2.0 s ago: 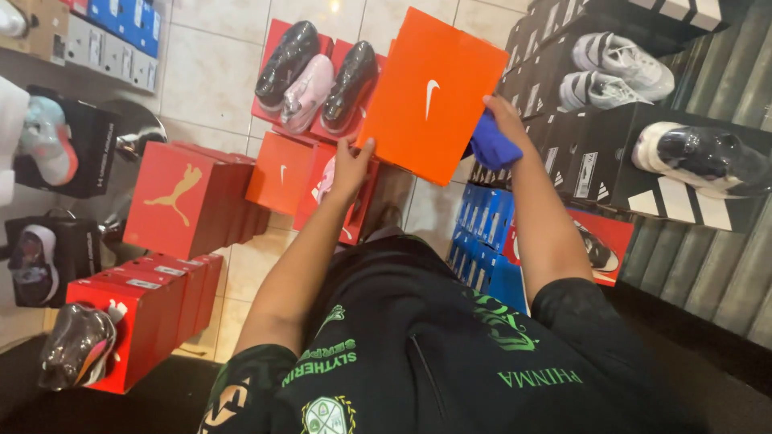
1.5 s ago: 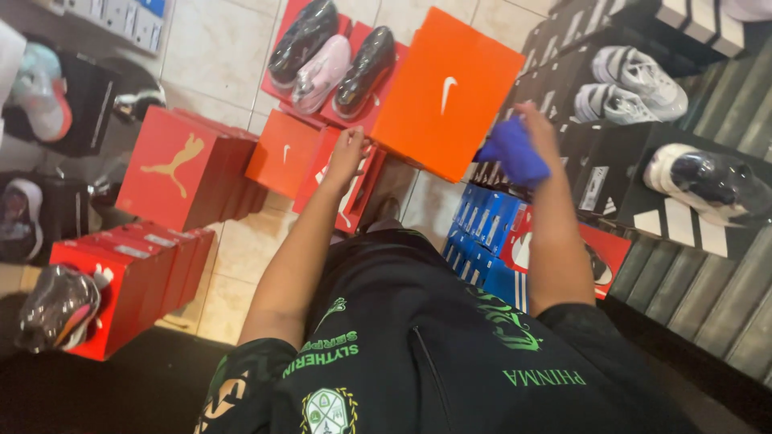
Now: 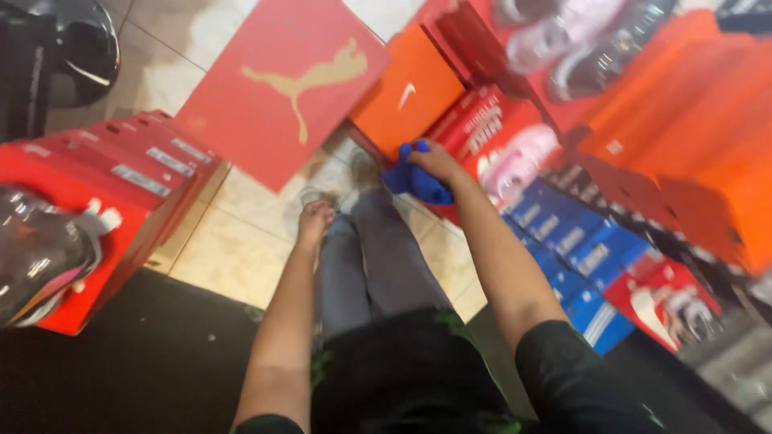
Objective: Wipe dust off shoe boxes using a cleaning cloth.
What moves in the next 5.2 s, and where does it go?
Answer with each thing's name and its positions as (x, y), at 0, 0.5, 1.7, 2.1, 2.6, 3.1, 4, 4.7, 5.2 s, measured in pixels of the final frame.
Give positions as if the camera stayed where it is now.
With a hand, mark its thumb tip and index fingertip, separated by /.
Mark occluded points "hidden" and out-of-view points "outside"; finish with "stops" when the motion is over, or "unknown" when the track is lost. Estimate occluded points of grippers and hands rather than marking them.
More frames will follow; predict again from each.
blue cleaning cloth: (417, 177) (421, 72) (429, 204) (469, 222) (409, 109) (339, 131) (304, 170) (287, 191) (260, 171)
orange Nike shoe box: (407, 94) (397, 89) (374, 209) (371, 233) (301, 124) (301, 140) (315, 150) (292, 182) (292, 182)
left hand: (326, 193)/(325, 188) (367, 128)/(362, 120) (342, 216)/(328, 216) (330, 255)/(304, 245) (254, 133)/(231, 138) (264, 143)/(244, 147) (253, 165)/(257, 153) (204, 222)/(218, 172) (228, 265)/(249, 212)
right hand: (405, 150)/(407, 132) (424, 57)/(436, 39) (416, 192)/(418, 176) (453, 209)/(445, 180) (397, 90)/(399, 66) (348, 139)/(313, 94) (299, 191)/(260, 169) (291, 207)/(241, 194) (263, 188)/(213, 166)

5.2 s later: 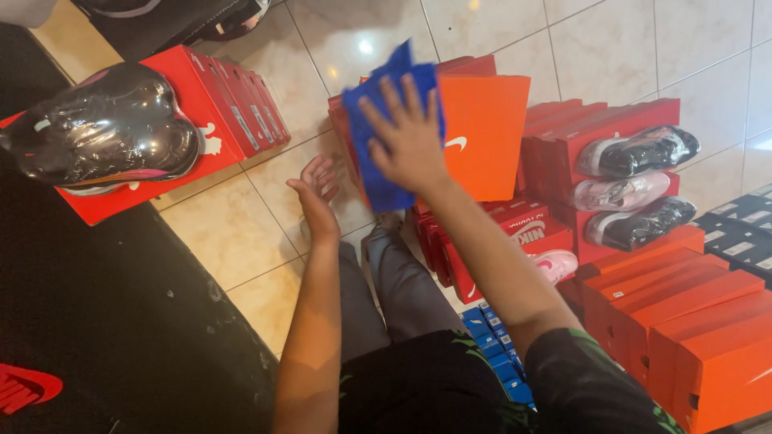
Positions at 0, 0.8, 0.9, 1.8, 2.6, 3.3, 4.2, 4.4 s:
blue cleaning cloth: (388, 127) (404, 172) (435, 172) (423, 136) (396, 168) (430, 178) (482, 149) (409, 124)
orange Nike shoe box: (449, 140) (449, 140) (445, 149) (430, 154) (430, 153) (434, 151) (432, 154) (441, 157)
left hand: (284, 182)/(318, 155) (314, 168)/(335, 150) (327, 167)/(343, 151) (346, 170)/(340, 153) (345, 168)/(345, 148) (347, 165)/(343, 148) (347, 166)/(343, 146) (353, 168)/(342, 148)
right hand: (375, 140)/(364, 99) (384, 187)/(374, 150) (413, 185)/(408, 149) (397, 144)/(401, 104) (370, 182)/(367, 142) (399, 194)/(408, 148) (453, 162)/(469, 116) (376, 130)/(386, 81)

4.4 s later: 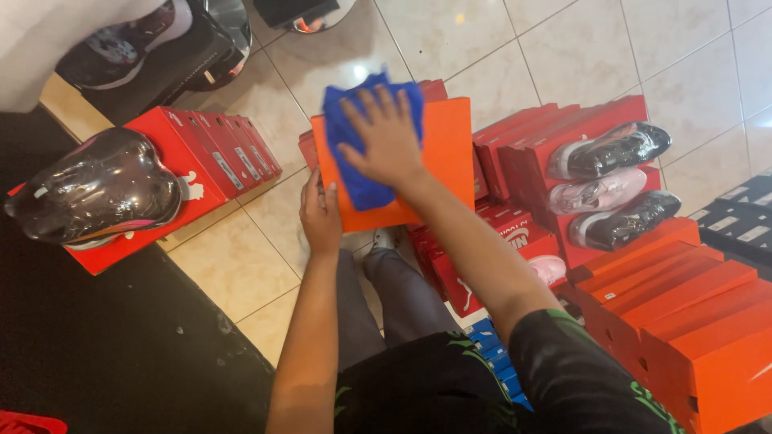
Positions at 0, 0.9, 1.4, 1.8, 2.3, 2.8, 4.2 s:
blue cleaning cloth: (372, 136) (343, 145) (371, 129) (435, 112) (333, 127) (325, 123) (445, 143)
orange Nike shoe box: (396, 165) (393, 154) (386, 147) (385, 148) (391, 145) (397, 145) (412, 128)
left hand: (327, 184)/(314, 166) (344, 179)/(312, 150) (341, 175)/(311, 147) (336, 171)/(305, 146) (331, 172)/(301, 148) (332, 176)/(309, 151) (341, 151)/(314, 120)
right hand: (341, 146)/(342, 99) (309, 137)/(315, 105) (330, 112)/(352, 100) (397, 102)/(410, 92) (303, 108)/(326, 96) (293, 113)/(311, 89) (451, 121)/(455, 118)

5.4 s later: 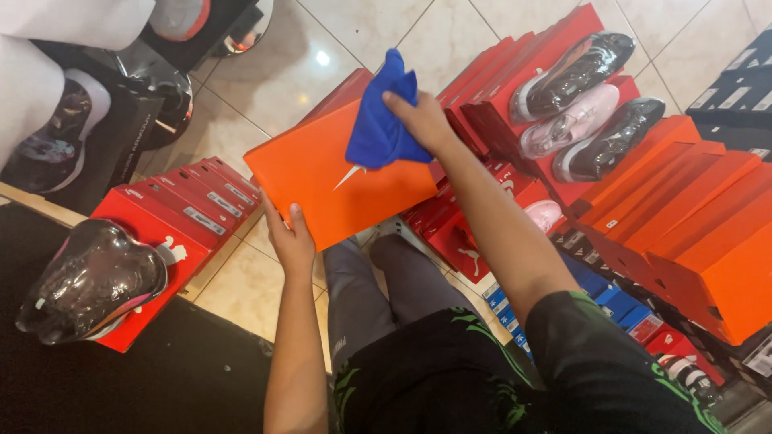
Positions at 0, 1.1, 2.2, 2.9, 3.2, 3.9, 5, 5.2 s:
blue cleaning cloth: (386, 117) (401, 198) (429, 179) (409, 187) (434, 179) (435, 175) (342, 239) (415, 189)
orange Nike shoe box: (341, 172) (423, 160) (424, 152) (426, 153) (424, 157) (416, 157) stops
left hand: (293, 204)/(259, 186) (374, 125)/(359, 102) (376, 127)/(359, 105) (377, 124)/(357, 103) (376, 127)/(356, 105) (371, 126)/(352, 106) stops
right hand: (378, 99)/(388, 108) (421, 194)/(421, 199) (444, 168)/(440, 180) (428, 178)/(430, 182) (451, 174)/(452, 178) (449, 167)/(449, 173) (356, 231)/(368, 233) (430, 174)/(436, 178)

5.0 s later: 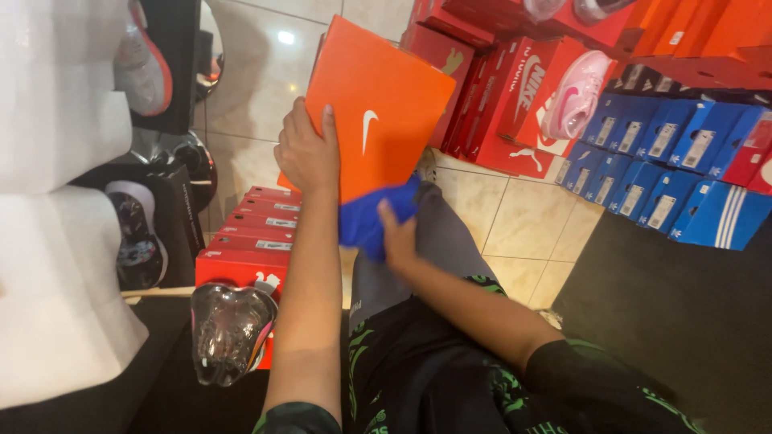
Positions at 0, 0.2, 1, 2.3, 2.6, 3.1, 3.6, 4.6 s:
blue cleaning cloth: (376, 217) (413, 134) (433, 103) (454, 192) (400, 212) (389, 212) (391, 212) (430, 213)
orange Nike shoe box: (367, 121) (367, 123) (370, 123) (389, 243) (389, 243) (408, 209) (401, 213) (396, 210)
left hand: (330, 109)/(302, 103) (330, 110)/(302, 106) (331, 111)/(304, 105) (510, 239)/(424, 200) (439, 241)/(408, 247) (406, 196)/(366, 202) (393, 202)/(368, 194) (421, 198)/(407, 192)
right hand: (382, 205)/(398, 197) (415, 114)/(430, 108) (446, 82)/(449, 79) (467, 177)/(452, 172) (440, 191)/(405, 153) (420, 169)/(394, 127) (414, 167)/(386, 129) (414, 165)/(389, 124)

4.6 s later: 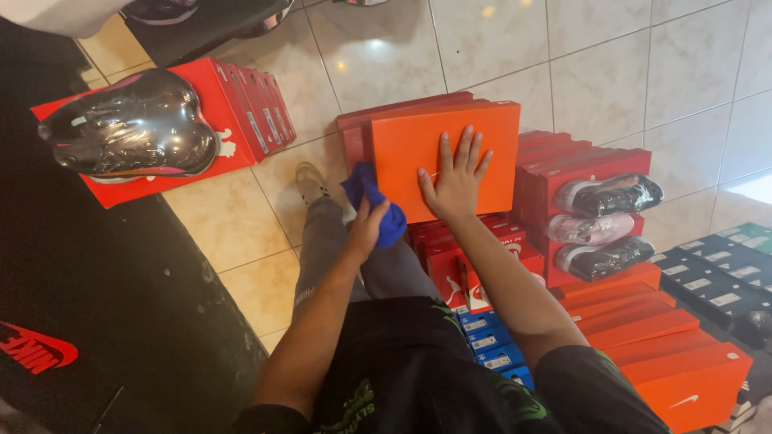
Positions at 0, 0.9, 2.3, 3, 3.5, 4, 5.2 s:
blue cleaning cloth: (375, 205) (350, 128) (393, 121) (382, 126) (338, 161) (339, 230) (458, 306)
orange Nike shoe box: (444, 162) (457, 155) (467, 156) (476, 152) (460, 162) (470, 198) (442, 321)
left hand: (393, 188)/(375, 177) (375, 118)/(349, 117) (420, 104)/(404, 121) (402, 102)/(398, 114) (318, 145)/(336, 142) (335, 200)/(347, 185) (360, 303)/(339, 280)
right hand: (418, 168)/(443, 131) (416, 167)/(440, 130) (420, 172)/(444, 137) (421, 171)/(444, 135) (516, 164)/(519, 147) (546, 230)/(526, 215) (482, 337)/(460, 316)

